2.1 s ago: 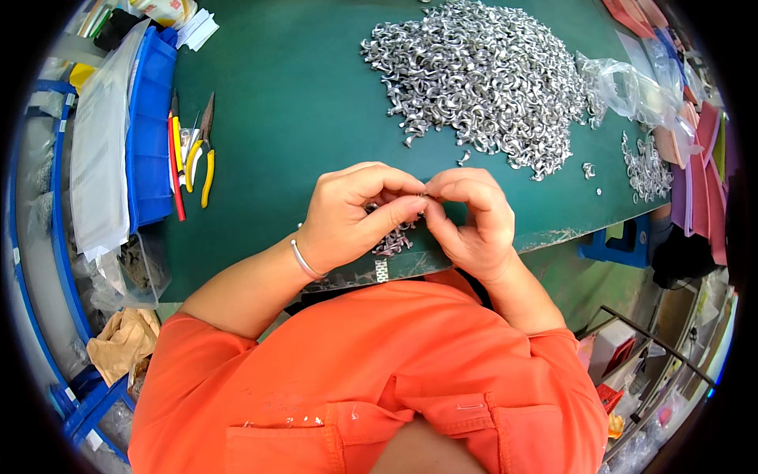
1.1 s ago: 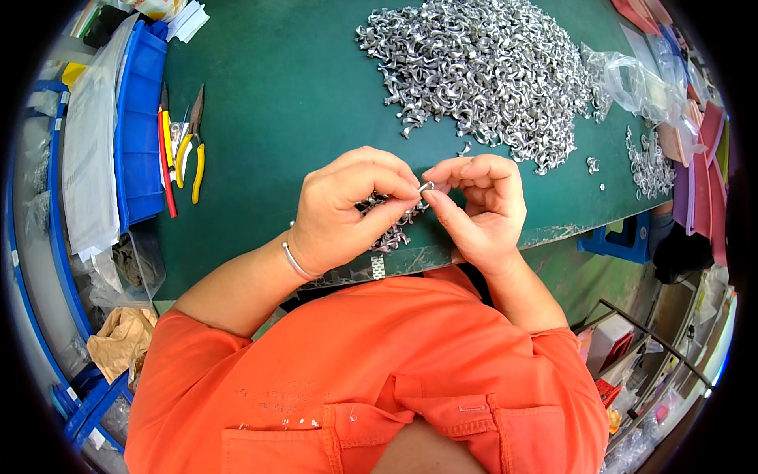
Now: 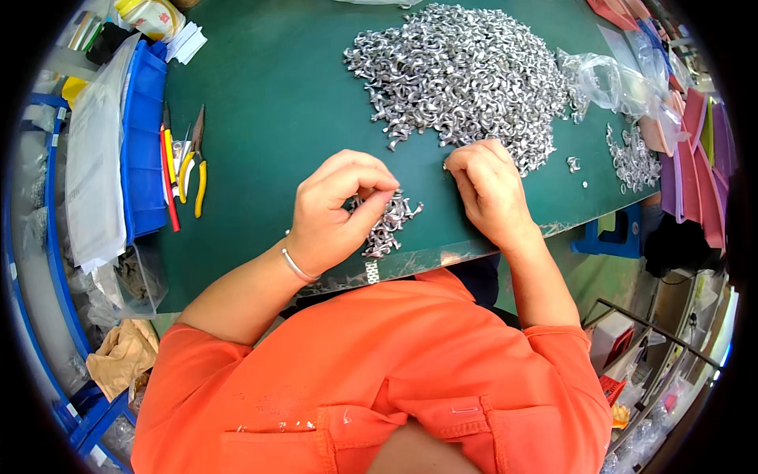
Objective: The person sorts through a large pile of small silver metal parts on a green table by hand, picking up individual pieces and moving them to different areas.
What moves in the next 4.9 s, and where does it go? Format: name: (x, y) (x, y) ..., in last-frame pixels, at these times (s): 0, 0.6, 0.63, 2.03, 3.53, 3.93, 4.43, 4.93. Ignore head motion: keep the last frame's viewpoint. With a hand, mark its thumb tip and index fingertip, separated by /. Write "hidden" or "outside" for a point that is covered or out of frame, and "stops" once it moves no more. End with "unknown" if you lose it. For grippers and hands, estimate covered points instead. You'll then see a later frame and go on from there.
small curved silver metal part: (447, 166) (408, 186) (408, 186) hidden hidden hidden hidden hidden
left hand: (387, 191)/(391, 184) (397, 196)/(398, 188) (397, 197)/(397, 188) (375, 187)/(376, 181) (370, 184)/(372, 177) (388, 124)/(386, 115) (394, 145)/(395, 135) (406, 160)/(409, 145)
right hand: (458, 169)/(455, 167) (412, 192)/(435, 175) (413, 193)/(435, 177) (418, 169)/(419, 160) (613, 94)/(615, 90) (411, 168)/(387, 147) (468, 176)/(472, 165) (444, 173)/(458, 169)

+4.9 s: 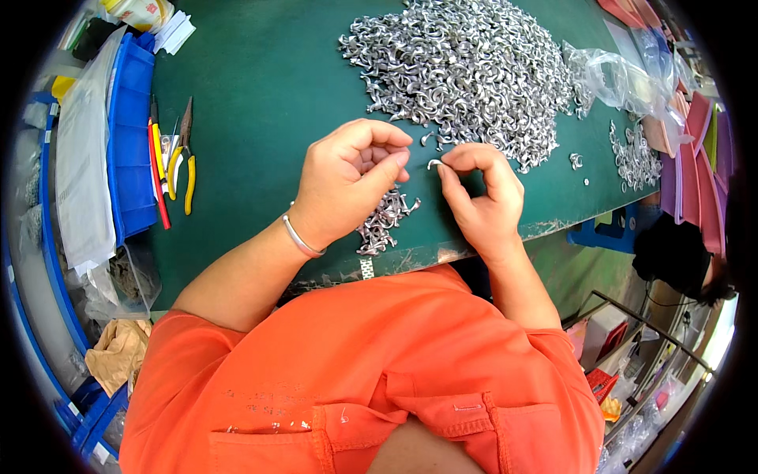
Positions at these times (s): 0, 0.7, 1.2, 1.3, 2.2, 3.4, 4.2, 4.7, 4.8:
small curved silver metal part: (434, 164) (425, 176) hidden hidden hidden hidden hidden hidden hidden
small curved silver metal part: hidden hidden hidden hidden (430, 147) (421, 177) hidden hidden hidden
small curved silver metal part: hidden hidden hidden hidden hidden hidden (438, 169) (455, 163) (453, 161)
left hand: (402, 156)/(406, 139) (420, 181)/(419, 162) (400, 172)/(404, 160) (398, 165)/(401, 153) (406, 164)/(410, 128) (406, 176)/(410, 174) (403, 179)/(413, 174) (404, 177)/(414, 167) (406, 176)/(416, 167)
right hand: (442, 167)/(457, 165) (432, 184)/(456, 193) (506, 138)/(516, 154) (612, 100)/(615, 104) (435, 150)/(449, 148) (475, 142)/(472, 135) (450, 174)/(454, 173) (454, 171)/(474, 160) (451, 174)/(473, 155)

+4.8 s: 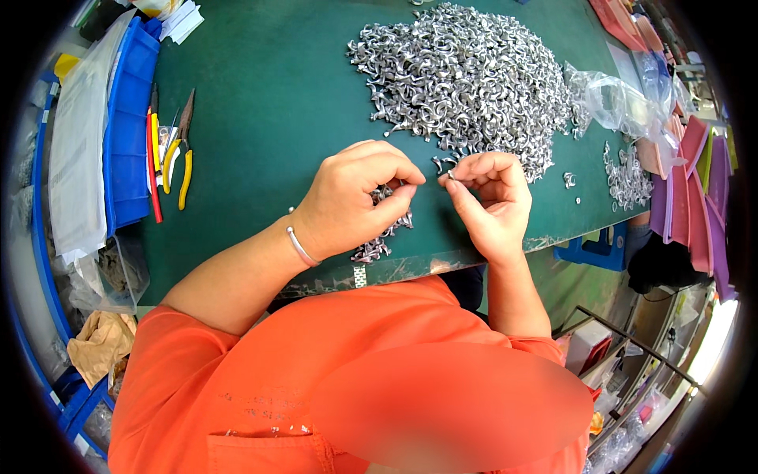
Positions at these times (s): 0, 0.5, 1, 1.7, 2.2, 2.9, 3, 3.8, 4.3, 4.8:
small curved silver metal part: (451, 174) (430, 196) (434, 196) hidden hidden hidden hidden hidden hidden hidden
small curved silver metal part: hidden hidden hidden hidden (438, 165) (426, 180) (424, 184) (427, 178) (434, 186) (431, 187)
left hand: (405, 186)/(416, 177) (422, 207)/(421, 194) (418, 198)/(423, 184) (405, 185)/(411, 178) (399, 174)/(404, 168) (414, 184)/(416, 164) (417, 186)/(416, 172) (409, 182)/(412, 174) (406, 193)/(417, 194) (405, 186)/(413, 182)
right hand: (448, 186)/(471, 169) (430, 201)/(444, 213) (434, 209)/(465, 208) (530, 154)/(544, 178) (467, 167)/(473, 165) (432, 184)/(437, 182) (425, 186)/(435, 186) (425, 189)/(460, 183) (430, 197)/(466, 189) (430, 201)/(466, 187)

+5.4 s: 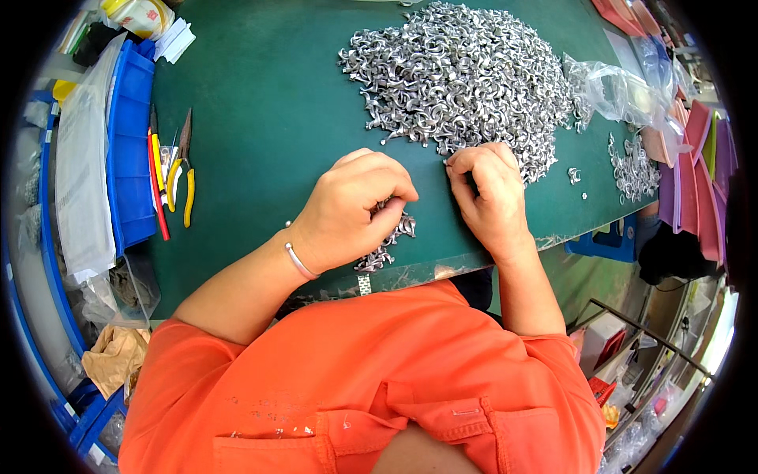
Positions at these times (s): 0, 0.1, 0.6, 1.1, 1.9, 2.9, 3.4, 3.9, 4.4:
small curved silver metal part: (447, 162) (445, 169) (423, 183) (426, 191) hidden hidden hidden hidden hidden
small curved silver metal part: hidden hidden hidden hidden hidden (459, 184) (442, 196) (430, 205) (430, 208)
left hand: (392, 197)/(407, 197) (395, 193)/(407, 189) (409, 190)/(412, 179) (407, 195)/(410, 185) (397, 199)/(401, 193) unknown
right hand: (458, 172)/(461, 171) (455, 172)/(459, 171) (424, 194)/(452, 179) (426, 201)/(456, 185) (472, 170)/(484, 179) (470, 188)/(477, 180) (445, 195)/(461, 199) (429, 217)/(451, 220) (425, 212)/(450, 223)

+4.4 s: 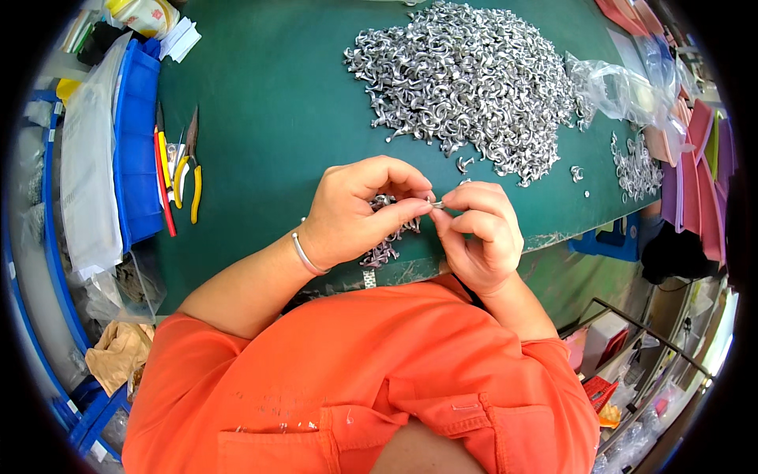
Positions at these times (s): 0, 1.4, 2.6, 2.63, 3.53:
small curved silver metal part: hidden (482, 172) (454, 180) (453, 181) (450, 189)
left hand: (418, 207)/(419, 186) (432, 190)/(452, 185) (438, 190)/(441, 177) stops
right hand: (431, 208)/(455, 219) (492, 184)/(509, 196) (458, 194)/(481, 181) (457, 193)/(481, 182) (453, 206)/(475, 216)

